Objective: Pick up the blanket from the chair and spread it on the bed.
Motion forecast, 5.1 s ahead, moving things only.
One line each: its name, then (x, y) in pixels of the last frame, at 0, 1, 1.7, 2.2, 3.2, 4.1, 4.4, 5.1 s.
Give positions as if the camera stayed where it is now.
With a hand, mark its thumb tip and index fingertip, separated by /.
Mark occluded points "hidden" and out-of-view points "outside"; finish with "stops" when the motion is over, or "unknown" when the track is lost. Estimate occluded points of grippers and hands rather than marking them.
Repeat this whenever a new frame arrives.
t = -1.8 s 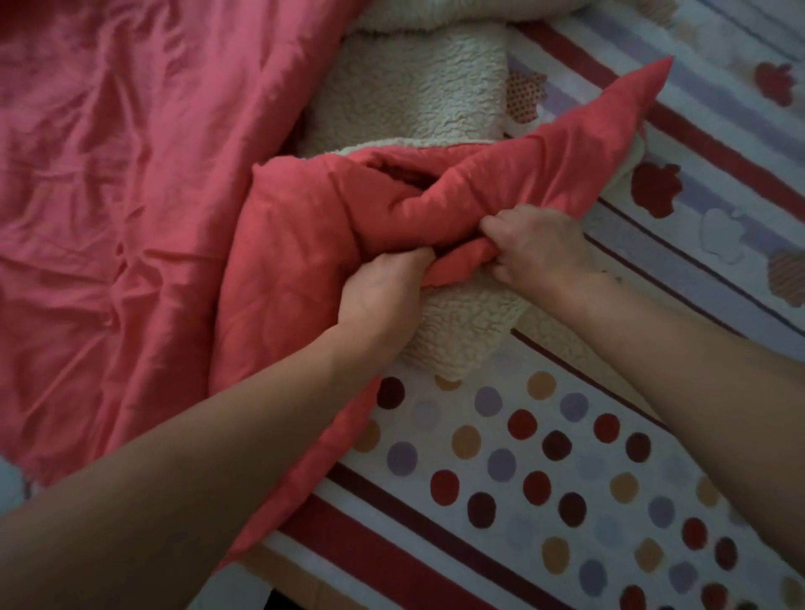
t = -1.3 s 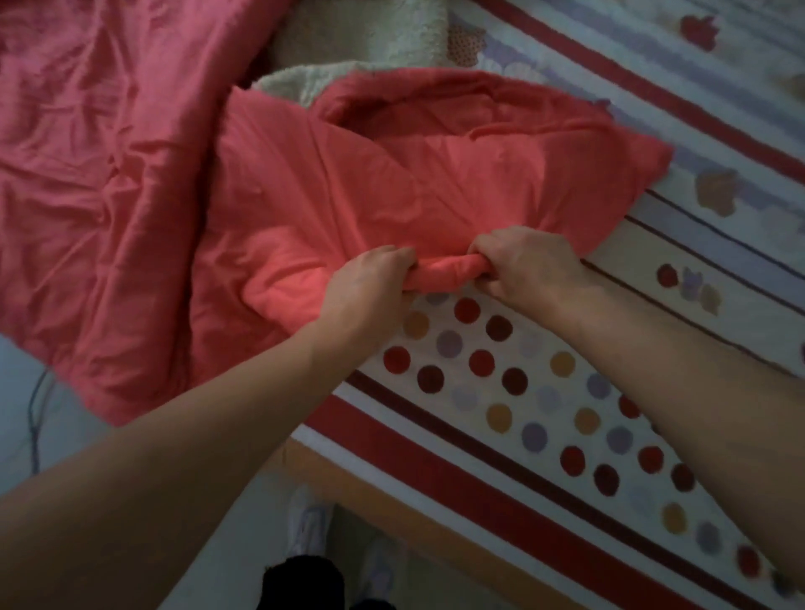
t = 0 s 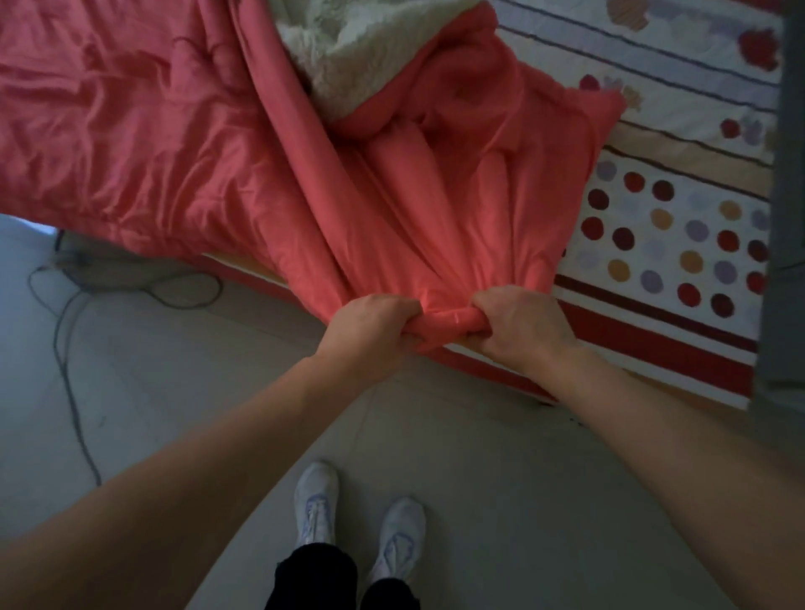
red fleece-lined blanket: (314, 151) (358, 151) (358, 151) (381, 180) (453, 192) (546, 278) (550, 301) (480, 223)
left hand: (417, 335)/(411, 328) (557, 233)/(560, 207) (561, 161)/(555, 147) (583, 207)/(546, 173) (651, 252)/(640, 248) (752, 432)/(738, 421) (741, 469)/(726, 454) (761, 373)/(748, 364)
right hand: (457, 335)/(477, 316) (638, 239)/(622, 212) (607, 131)/(617, 104) (582, 144)/(602, 117) (713, 173)/(716, 185) outside outside (795, 364)/(799, 355)

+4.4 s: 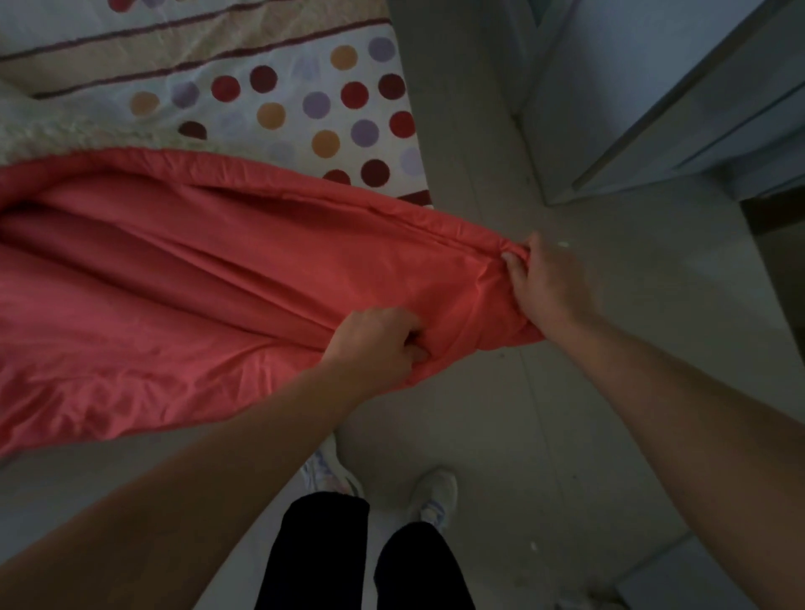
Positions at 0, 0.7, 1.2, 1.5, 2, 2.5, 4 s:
red fleece-lined blanket: (208, 277) (29, 255) (29, 255) (29, 255) (70, 286) (108, 274) (261, 30)
left hand: (425, 345)/(416, 335) (382, 240)/(379, 233) (163, 146)/(163, 145) (131, 168)/(131, 169) (161, 139)/(177, 169) (160, 126)/(164, 135) outside
right hand: (509, 251)/(528, 251) (433, 201)/(444, 184) (191, 104)/(195, 93) (97, 115)/(87, 102) (30, 151)/(72, 177) (71, 145)/(86, 143) outside

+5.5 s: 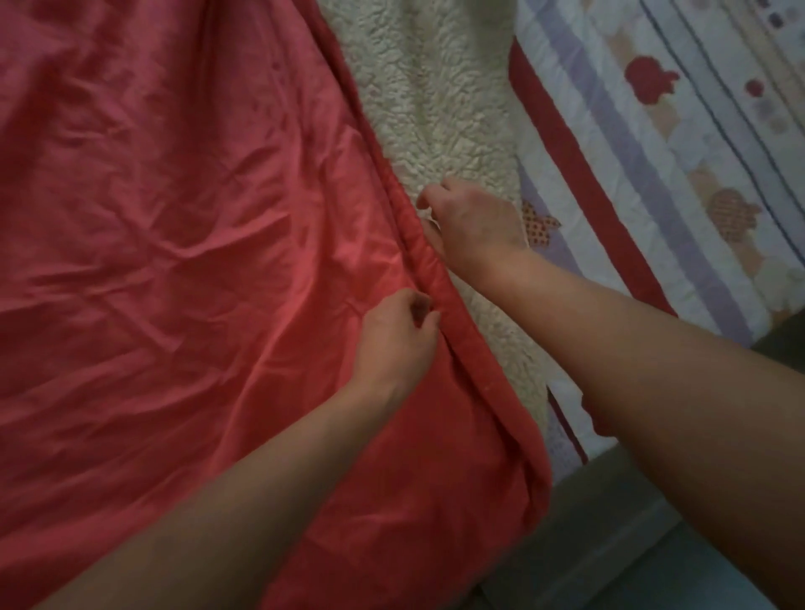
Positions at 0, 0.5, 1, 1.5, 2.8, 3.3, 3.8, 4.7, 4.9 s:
red fleece-lined blanket: (233, 264) (264, 268) (342, 226) (481, 198) (674, 287) (592, 211) (472, 128) (537, 156) (583, 157)
left hand: (433, 310)/(431, 301) (454, 276)/(440, 281) (519, 256)/(517, 260) (645, 263)/(640, 265) (753, 368)/(732, 372) (659, 216)/(653, 210) (534, 122)/(541, 103) (579, 75)/(576, 72) (630, 80)/(623, 77)
right hand: (421, 215)/(424, 202) (391, 211)/(422, 169) (495, 147)/(494, 146) (634, 153)/(632, 156) (755, 317)/(759, 308) (690, 208)/(699, 189) (574, 151)/(592, 115) (630, 117)/(626, 115) (686, 112)/(680, 107)

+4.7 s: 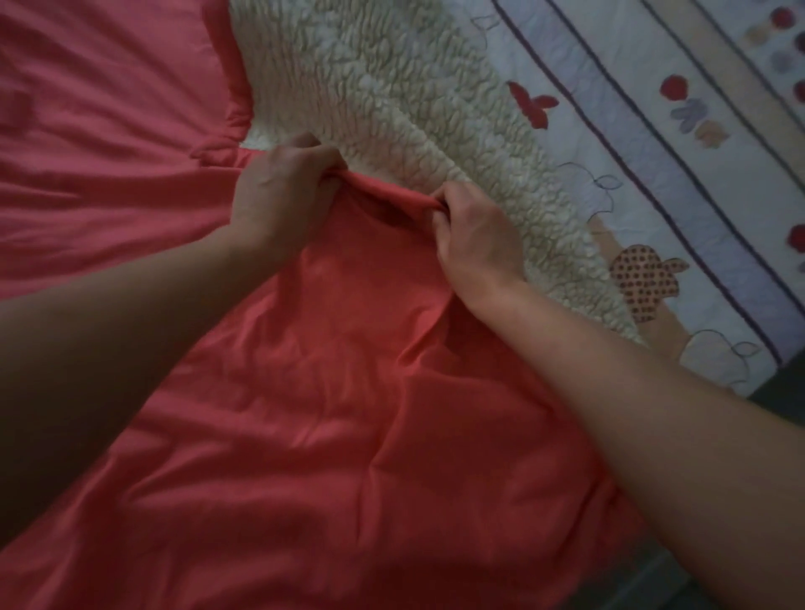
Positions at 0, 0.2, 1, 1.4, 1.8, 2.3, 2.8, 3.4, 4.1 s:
red fleece-lined blanket: (277, 314) (325, 317) (701, 246) outside outside outside (722, 117) (685, 142) outside
left hand: (338, 178)/(346, 166) (399, 178)/(400, 168) (786, 247)/(772, 240) outside outside outside outside (723, 170)/(745, 121) outside
right hand: (432, 211)/(433, 203) (501, 197)/(497, 186) outside outside outside outside outside (775, 185)/(776, 184) outside

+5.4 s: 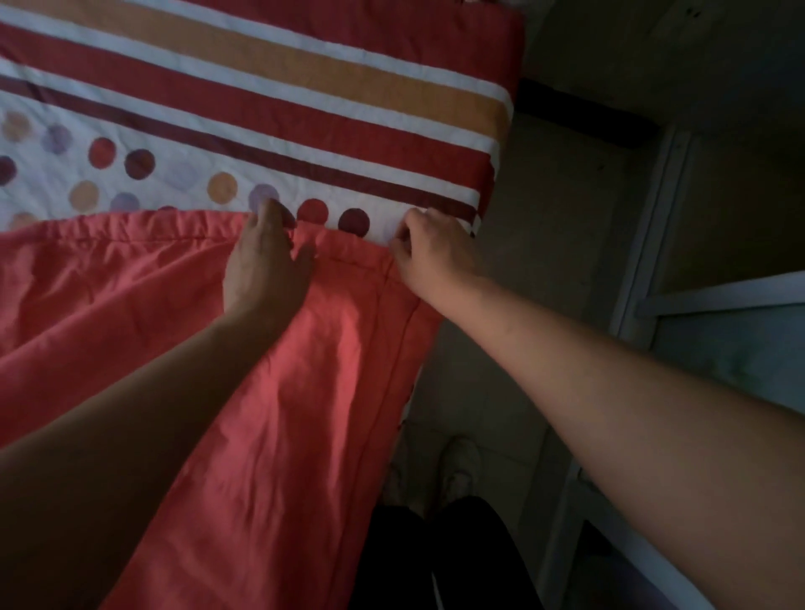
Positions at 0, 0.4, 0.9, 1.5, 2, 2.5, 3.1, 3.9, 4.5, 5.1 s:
red fleece-lined blanket: (214, 428) (169, 430) (204, 424) (202, 450) (95, 600) outside outside outside outside outside
left hand: (308, 237)/(292, 223) (411, 393)/(377, 383) (416, 391)/(396, 393) (428, 415)/(412, 405) (318, 593)/(313, 585) outside outside outside outside outside
right hand: (392, 237)/(404, 236) (422, 292)/(459, 265) (439, 286)/(451, 287) (448, 299)/(477, 290) (375, 458)/(416, 435) outside outside outside outside outside

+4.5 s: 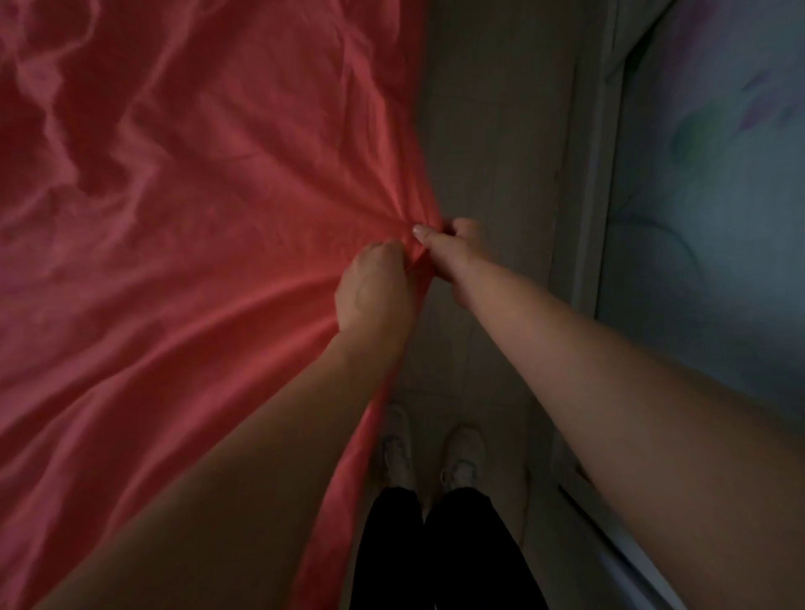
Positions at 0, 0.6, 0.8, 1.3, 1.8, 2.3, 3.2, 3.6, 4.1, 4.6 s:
red fleece-lined blanket: (195, 233) (79, 438) (43, 528) outside outside outside outside outside outside outside
left hand: (420, 259)/(399, 265) (263, 455)/(256, 441) (238, 537)/(228, 524) outside outside outside outside outside outside outside
right hand: (408, 232)/(416, 236) (331, 387)/(360, 373) (305, 455)/(342, 435) outside/(300, 597) outside outside outside outside outside outside

